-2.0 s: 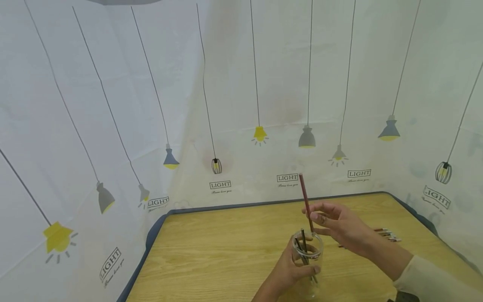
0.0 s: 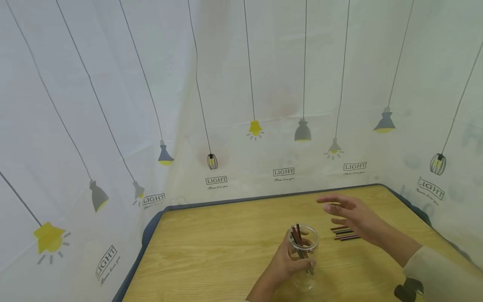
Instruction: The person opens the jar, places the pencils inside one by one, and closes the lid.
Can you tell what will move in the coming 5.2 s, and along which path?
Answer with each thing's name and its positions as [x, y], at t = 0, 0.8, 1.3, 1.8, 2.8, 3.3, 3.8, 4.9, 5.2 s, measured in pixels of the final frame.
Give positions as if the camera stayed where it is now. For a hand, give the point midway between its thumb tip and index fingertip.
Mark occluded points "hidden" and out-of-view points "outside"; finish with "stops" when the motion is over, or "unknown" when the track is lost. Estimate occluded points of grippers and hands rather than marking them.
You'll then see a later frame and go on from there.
dark blue pencil: hidden [363, 235] [363, 235] [363, 235] [364, 238] [360, 239] [356, 240] [336, 212] [331, 206]
right hand: [318, 201] [342, 204] [356, 212] [362, 221] [363, 228] [361, 231] [359, 233] [333, 207] [329, 200]

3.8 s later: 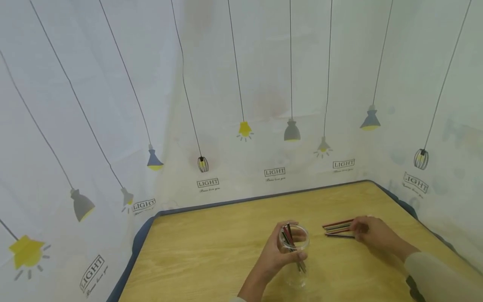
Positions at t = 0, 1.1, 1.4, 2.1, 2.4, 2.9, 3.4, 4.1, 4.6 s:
dark blue pencil: [346, 237] [326, 210] [320, 204] [304, 200] [298, 199] [289, 197] [285, 198] [295, 250] hidden
right hand: [349, 229] [323, 205] [318, 198] [302, 194] [298, 193] [290, 192] [285, 193] [292, 188] [295, 189]

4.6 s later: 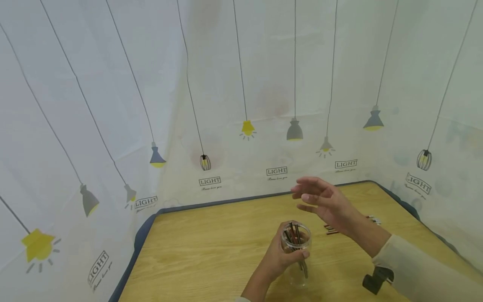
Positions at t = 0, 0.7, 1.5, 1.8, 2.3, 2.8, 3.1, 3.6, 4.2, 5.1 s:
right hand: [298, 188] [301, 192] [321, 195] [328, 196] [339, 199] [349, 205] [353, 214] [358, 221] [360, 222] [358, 225]

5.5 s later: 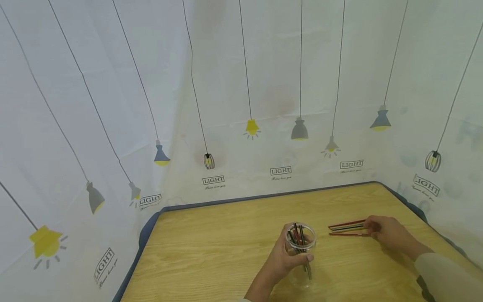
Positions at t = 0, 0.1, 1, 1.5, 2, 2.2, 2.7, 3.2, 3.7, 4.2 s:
red pencil: [354, 235] [352, 234] [339, 215] [333, 195] [326, 190] [322, 189] [310, 187] [300, 187] [297, 191] [296, 206]
right hand: [363, 227] [363, 227] [347, 216] [337, 200] [329, 196] [324, 195] [313, 196] [304, 197] [302, 200] [301, 203]

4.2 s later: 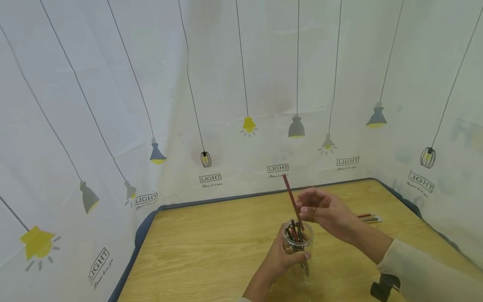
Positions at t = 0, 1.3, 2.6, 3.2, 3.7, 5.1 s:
right hand: [299, 201] [307, 193] [340, 190] [349, 197] [352, 211] [359, 221]

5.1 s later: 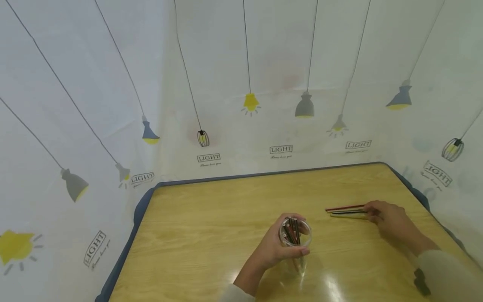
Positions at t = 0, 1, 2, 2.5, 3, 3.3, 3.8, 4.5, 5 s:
yellow pencil: [353, 217] [350, 185] [307, 181] [302, 186] [300, 191] hidden hidden hidden hidden
right hand: [361, 212] [346, 193] [306, 191] [301, 195] [301, 199] [308, 195] [308, 193] [325, 200] [358, 199]

